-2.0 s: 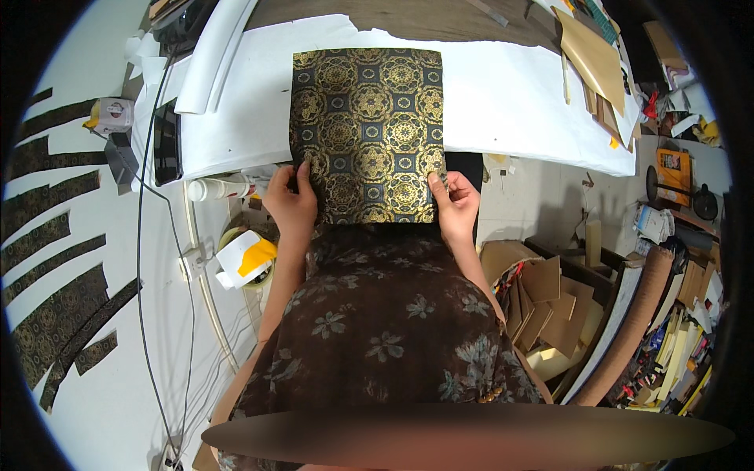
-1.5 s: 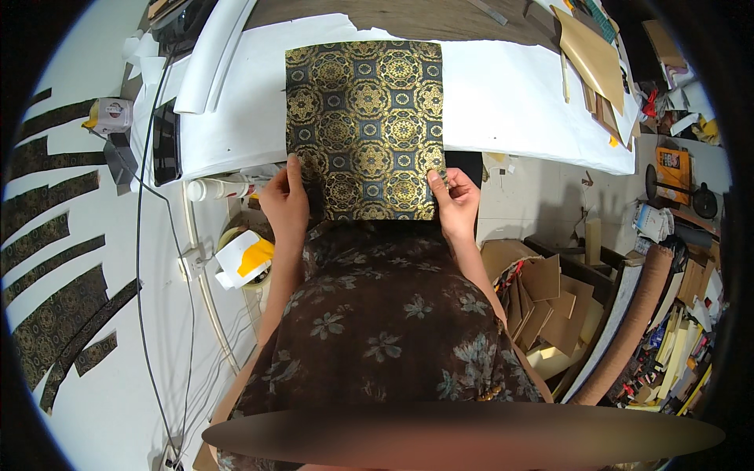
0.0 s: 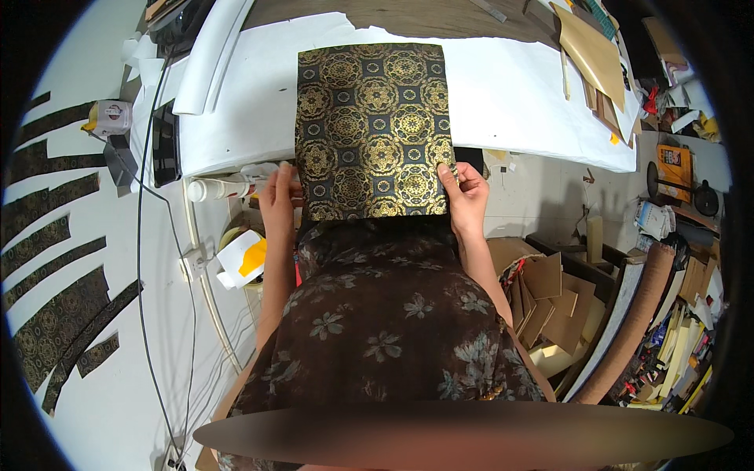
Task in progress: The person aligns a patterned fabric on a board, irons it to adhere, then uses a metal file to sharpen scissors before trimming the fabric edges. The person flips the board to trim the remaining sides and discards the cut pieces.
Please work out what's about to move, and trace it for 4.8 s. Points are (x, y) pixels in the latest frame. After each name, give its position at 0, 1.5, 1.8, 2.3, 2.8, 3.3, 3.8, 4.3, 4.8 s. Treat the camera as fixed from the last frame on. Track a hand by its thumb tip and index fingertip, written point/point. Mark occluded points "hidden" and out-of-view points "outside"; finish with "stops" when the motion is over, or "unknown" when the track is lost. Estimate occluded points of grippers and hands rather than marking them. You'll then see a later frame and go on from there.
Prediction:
black and gold patterned fabric on board: (375, 132) (381, 92) (360, 77) (361, 71) (366, 89) (369, 93) (351, 55) stops
black and copper iron: (165, 11) (165, 11) (165, 11) outside (271, 18) (323, 35) (316, 67) (310, 124) (342, 122)
left hand: (286, 165)/(297, 169) (311, 54)/(310, 47) (303, 68)/(276, 52) (331, 138)/(325, 121) (304, 155)/(304, 169) (311, 137)/(306, 126) (271, 128)/(272, 129) (255, 166)/(269, 166) (260, 167)/(276, 171)
right hand: (441, 166)/(441, 173) (513, 70)/(523, 63) outside unknown

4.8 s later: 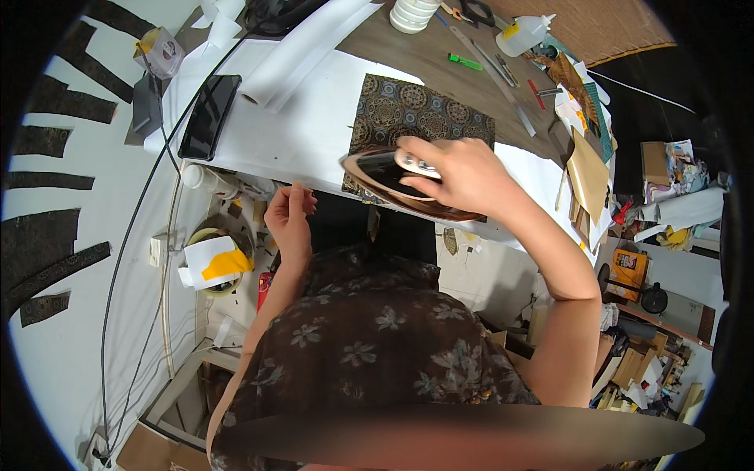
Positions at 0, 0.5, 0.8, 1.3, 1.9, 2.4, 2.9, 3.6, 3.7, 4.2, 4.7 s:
black and gold patterned fabric on board: (419, 130) (419, 130) (430, 147) (431, 150) (437, 147) (440, 151) (448, 158) stops
black and copper iron: (406, 185) (404, 186) (460, 194) (486, 159) (470, 113) (419, 94) (398, 117) (380, 130) (379, 125) (377, 172) (439, 192)
left hand: (295, 186)/(307, 196) (291, 162)/(296, 159) (372, 172)/(378, 147) (386, 195)/(380, 157) (387, 196)/(378, 159) (363, 190)/(362, 171) (326, 186)/(325, 174) (325, 184)/(324, 173) (323, 184)/(321, 172) (306, 177)/(302, 164) (343, 166)/(343, 148)
right hand: (412, 182)/(407, 148) (408, 185)/(400, 156) (471, 196)/(471, 169) (491, 150)/(497, 126) (468, 104)/(468, 79) (402, 74)/(405, 47) (388, 58)/(396, 48) (376, 63)/(388, 58) (377, 60)/(390, 55) (364, 114)/(379, 96) (440, 193)/(429, 155)

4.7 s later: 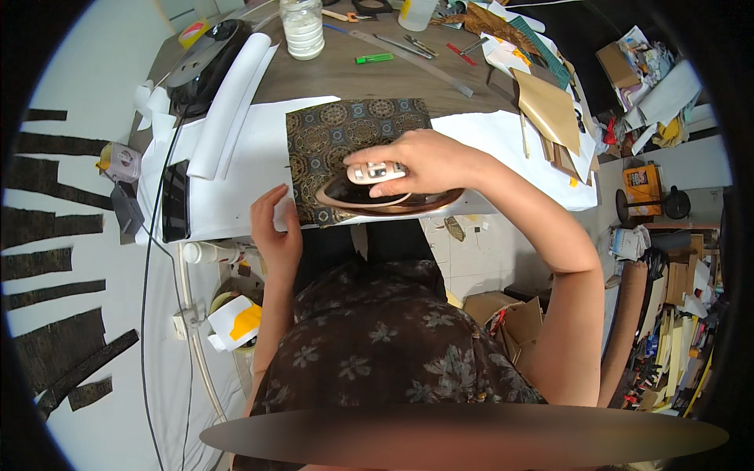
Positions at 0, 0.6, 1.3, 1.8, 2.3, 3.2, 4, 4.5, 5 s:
black and gold patterned fabric on board: (353, 141) (367, 141) (361, 146) (360, 147) (353, 146) (330, 150) (323, 157) (344, 153) (417, 59)
black and copper iron: (386, 191) (418, 164) (354, 104) (386, 97) (410, 170) (170, 46) (198, 44) stops
left hand: (291, 203)/(284, 189) (332, 213)/(319, 183) (334, 215)/(321, 185) (330, 215)/(316, 187) (291, 224)/(289, 226) (325, 215)/(326, 234) (308, 220)/(327, 231) (291, 198)/(316, 209) (306, 164)/(277, 126)
right hand: (375, 194)/(354, 163) (422, 161)/(433, 137) (333, 96)/(346, 74) (373, 87)/(380, 64) (416, 168)/(425, 142) (182, 24)/(170, 10) (279, 109)/(264, 98) (361, 200)/(355, 183) (509, 71)/(509, 63)

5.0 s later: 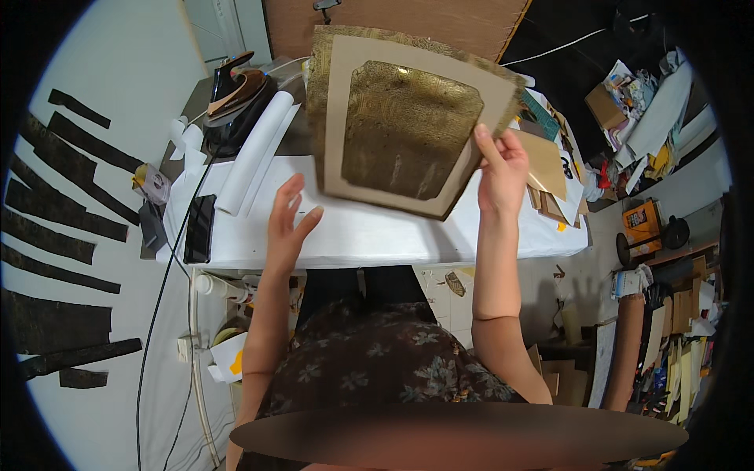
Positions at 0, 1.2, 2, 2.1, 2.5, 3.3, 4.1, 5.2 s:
black and gold patterned fabric on board: (406, 124) (317, 161) (224, 153) (230, 148) (240, 139) (263, 135) (352, 194) (332, 216)
tan glossy backing paper: (542, 162) (542, 162) (542, 135) (548, 114) (522, 209) (496, 231) (538, 292) (245, 359)
left hand: (317, 209)/(296, 175) (305, 246)/(303, 232) (250, 243)/(253, 227) (252, 237)/(253, 219) (261, 229)/(259, 207) (273, 230)/(276, 208) (366, 251)/(363, 241) (248, 360)/(251, 345)
right hand: (480, 128)/(481, 121) (405, 153)/(395, 145) (552, 152)/(567, 149) (537, 167)/(541, 162) (529, 262)/(536, 234) (531, 238)/(532, 235) (539, 276)/(546, 281) (270, 369)/(263, 366)

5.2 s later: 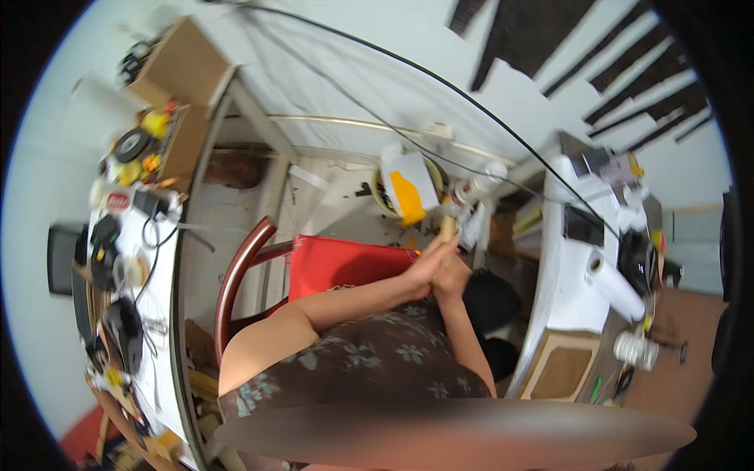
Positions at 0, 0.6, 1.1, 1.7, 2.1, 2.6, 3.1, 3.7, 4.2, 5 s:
tan glossy backing paper: (448, 228) (411, 178) (401, 184) (408, 190) stops
black scissors: (138, 57) (138, 57) (138, 57) (138, 57) (138, 57) (138, 57) (138, 57) (138, 57) (138, 57) (85, 36)
left hand: (450, 236)/(460, 237) (424, 183)/(399, 176) (395, 197)/(386, 188) (506, 223)/(509, 214) (577, 231)/(586, 206) (578, 242)/(585, 217) (473, 224)/(474, 210) (369, 181)/(376, 161) (226, 72)/(220, 72) unknown
right hand: (433, 257)/(435, 247) (452, 285)/(463, 273) (456, 272)/(456, 265) (477, 316)/(477, 310) (482, 339)/(484, 332) (484, 338)/(486, 331) (480, 326)/(480, 319) (475, 297)/(474, 292) (477, 307)/(476, 302) (457, 291)/(458, 287)

